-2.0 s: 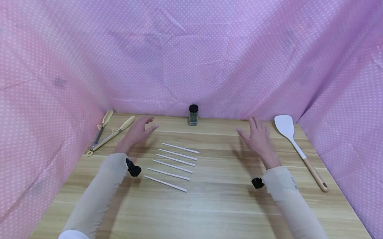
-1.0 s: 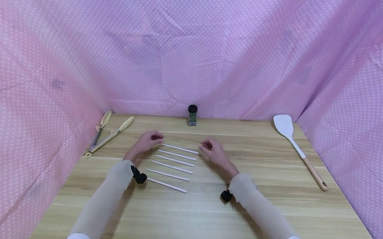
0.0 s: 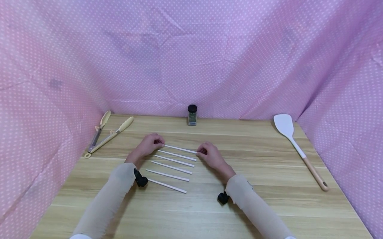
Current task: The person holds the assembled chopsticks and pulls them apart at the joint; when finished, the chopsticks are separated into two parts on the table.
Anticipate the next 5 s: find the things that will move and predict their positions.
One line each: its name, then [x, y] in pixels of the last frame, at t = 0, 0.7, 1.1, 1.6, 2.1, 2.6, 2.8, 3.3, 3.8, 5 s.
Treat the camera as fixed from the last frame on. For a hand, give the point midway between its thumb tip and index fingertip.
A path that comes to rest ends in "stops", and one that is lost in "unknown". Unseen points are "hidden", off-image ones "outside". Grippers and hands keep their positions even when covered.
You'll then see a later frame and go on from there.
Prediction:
white chopstick tip half: [171, 147] [176, 141] [181, 141] [183, 142] [184, 141] [185, 140] [185, 138] [186, 137] [132, 128] [201, 130]
white chopstick handle half: [190, 151] [194, 143] [198, 142] [196, 142] [194, 142] [195, 141] [196, 140] [197, 138] [245, 133] [233, 133]
left hand: [162, 146] [168, 142] [176, 143] [182, 144] [183, 143] [184, 141] [184, 140] [184, 139] [130, 130] [199, 131]
right hand: [195, 154] [200, 145] [201, 142] [192, 141] [191, 143] [194, 142] [195, 140] [196, 140] [246, 135] [233, 135]

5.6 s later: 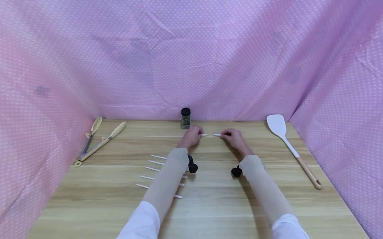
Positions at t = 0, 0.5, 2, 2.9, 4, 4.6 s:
white chopstick tip half: [160, 157] [160, 157] [160, 157] [160, 157] [161, 159] [170, 152]
white chopstick handle half: [181, 162] [181, 162] [181, 162] [181, 162] [182, 161] [190, 152]
left hand: [201, 136] [202, 135] [190, 138] [156, 152] [155, 157] [166, 152]
right hand: [220, 136] [220, 135] [211, 138] [191, 158] [187, 164] [194, 153]

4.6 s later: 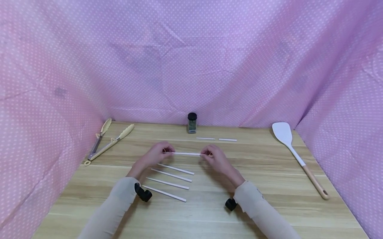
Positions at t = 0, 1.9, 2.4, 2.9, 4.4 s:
white chopstick tip half: [178, 153] hidden [157, 141] [186, 144] [210, 145]
white chopstick handle half: [196, 155] hidden [240, 144] [236, 147] [227, 146]

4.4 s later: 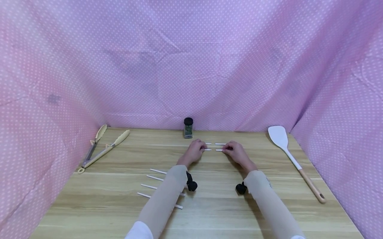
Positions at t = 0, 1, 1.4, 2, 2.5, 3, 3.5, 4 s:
white chopstick tip half: [159, 171] [159, 171] [159, 171] [159, 171] [159, 173] [160, 173] [162, 168] [177, 165]
white chopstick handle half: [181, 177] [181, 177] [181, 177] [181, 177] [180, 177] [181, 176] [186, 168] [196, 164]
left hand: [204, 151] [194, 153] [175, 158] [160, 168] [158, 172] [157, 172] [163, 168] [175, 165]
right hand: [222, 151] [216, 152] [204, 159] [188, 173] [185, 179] [184, 180] [190, 172] [194, 167]

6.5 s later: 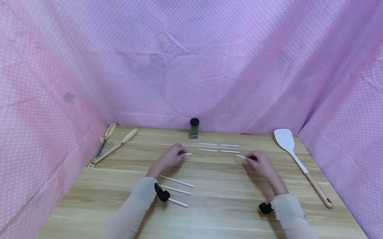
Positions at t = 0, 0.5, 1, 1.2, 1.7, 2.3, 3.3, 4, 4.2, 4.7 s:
white chopstick tip half: [187, 154] [204, 157] [209, 155] [210, 156] [212, 155] [211, 156] [205, 156] stops
white chopstick handle half: [243, 157] [236, 158] [230, 158] [229, 158] [229, 158] [228, 158] hidden [231, 158] stops
left hand: [184, 156] [202, 159] [207, 158] [208, 158] [210, 158] [210, 158] [180, 159] [162, 174] [161, 176] [162, 178]
right hand: [245, 160] [238, 160] [231, 160] [230, 160] [230, 160] [228, 160] [212, 162] [186, 182] [183, 187] [184, 188]

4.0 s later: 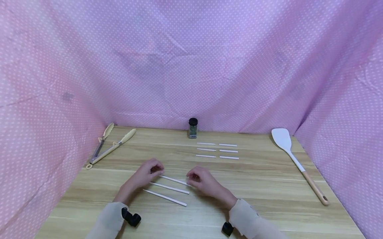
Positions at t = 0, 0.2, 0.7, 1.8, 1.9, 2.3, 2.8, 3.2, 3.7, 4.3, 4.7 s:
white chopstick tip half: [165, 177] [165, 178] [166, 178] [182, 166] [184, 166] [187, 167] [190, 164] [190, 163] [190, 159] [140, 140] [171, 153]
white chopstick handle half: [182, 183] [182, 182] [182, 183] [197, 168] [197, 167] [197, 168] [199, 165] [200, 164] [202, 162] [245, 153] [241, 159]
left hand: [161, 174] [160, 176] [161, 178] [180, 168] [181, 169] [186, 169] [188, 167] [187, 165] [188, 162] [138, 143] [168, 154]
right hand: [185, 182] [183, 186] [183, 188] [197, 170] [196, 170] [193, 170] [196, 167] [198, 166] [200, 164] [246, 157] [243, 162]

